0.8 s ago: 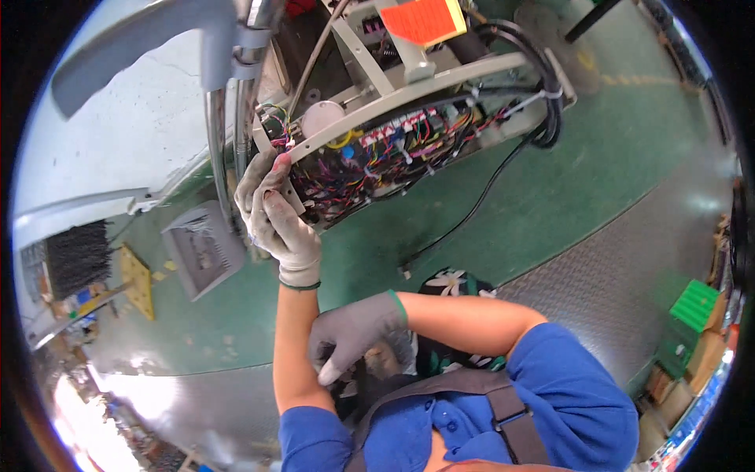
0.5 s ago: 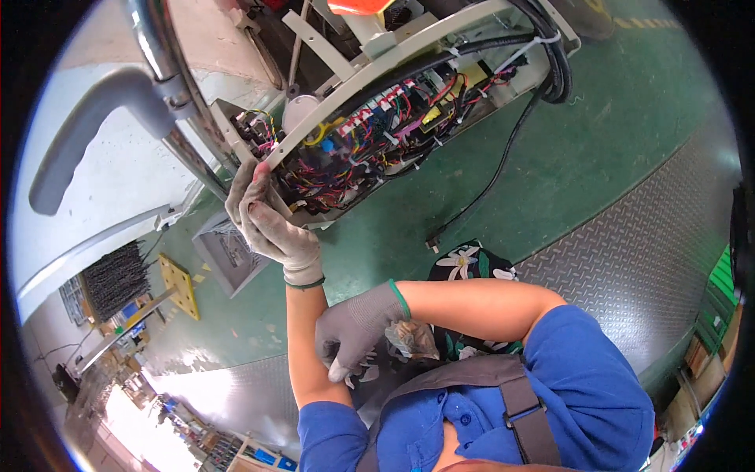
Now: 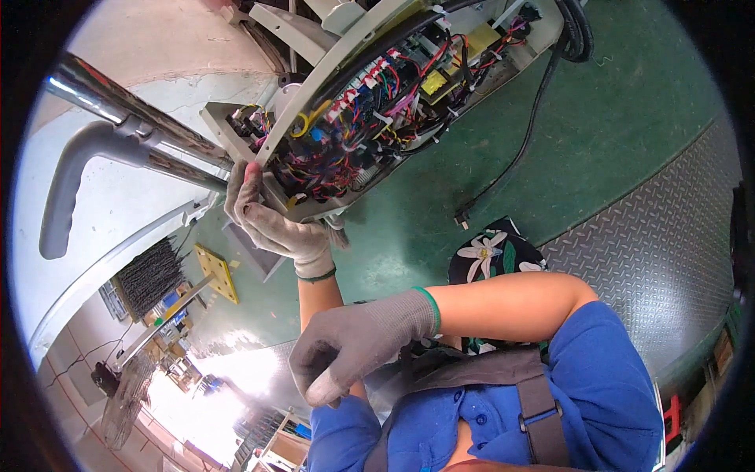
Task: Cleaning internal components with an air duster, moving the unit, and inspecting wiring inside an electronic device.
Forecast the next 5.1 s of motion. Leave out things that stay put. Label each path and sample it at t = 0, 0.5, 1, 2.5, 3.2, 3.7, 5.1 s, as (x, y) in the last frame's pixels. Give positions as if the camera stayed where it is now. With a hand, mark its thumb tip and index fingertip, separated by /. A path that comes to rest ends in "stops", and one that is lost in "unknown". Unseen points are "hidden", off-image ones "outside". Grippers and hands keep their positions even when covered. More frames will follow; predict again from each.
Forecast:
left hand: (245, 211)/(248, 172) (243, 201)/(239, 171) (285, 128)/(268, 103) (230, 141)/(248, 108) (222, 146)/(241, 108) (214, 162)/(236, 113) (245, 179)/(214, 163)
right hand: (315, 404)/(325, 402) outside/(346, 460) (424, 464)/(412, 448) (427, 440)/(420, 430) (422, 441)/(413, 430) (428, 435)/(422, 425) (449, 399)/(429, 390)

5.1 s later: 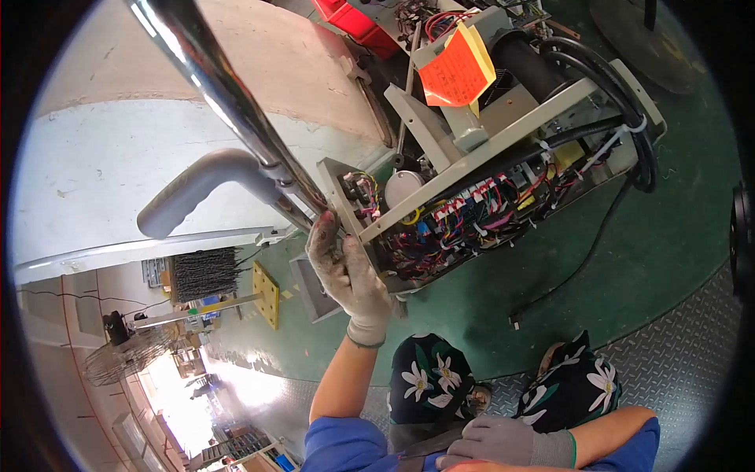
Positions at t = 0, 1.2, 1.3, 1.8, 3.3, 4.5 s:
grey long-handled dustpan: (314, 287) (314, 287) (314, 287) (314, 287) (314, 287) (335, 285)
left hand: (348, 241)/(323, 217) (358, 239)/(327, 215) (359, 238)/(329, 216) (376, 224)/(370, 211) (414, 207)/(357, 163) (294, 174)/(291, 165)
right hand: (458, 470)/(443, 458) (482, 455)/(459, 446) (484, 456)/(459, 445) (463, 398)/(456, 394) (461, 387)/(472, 379) (401, 414)/(415, 405)

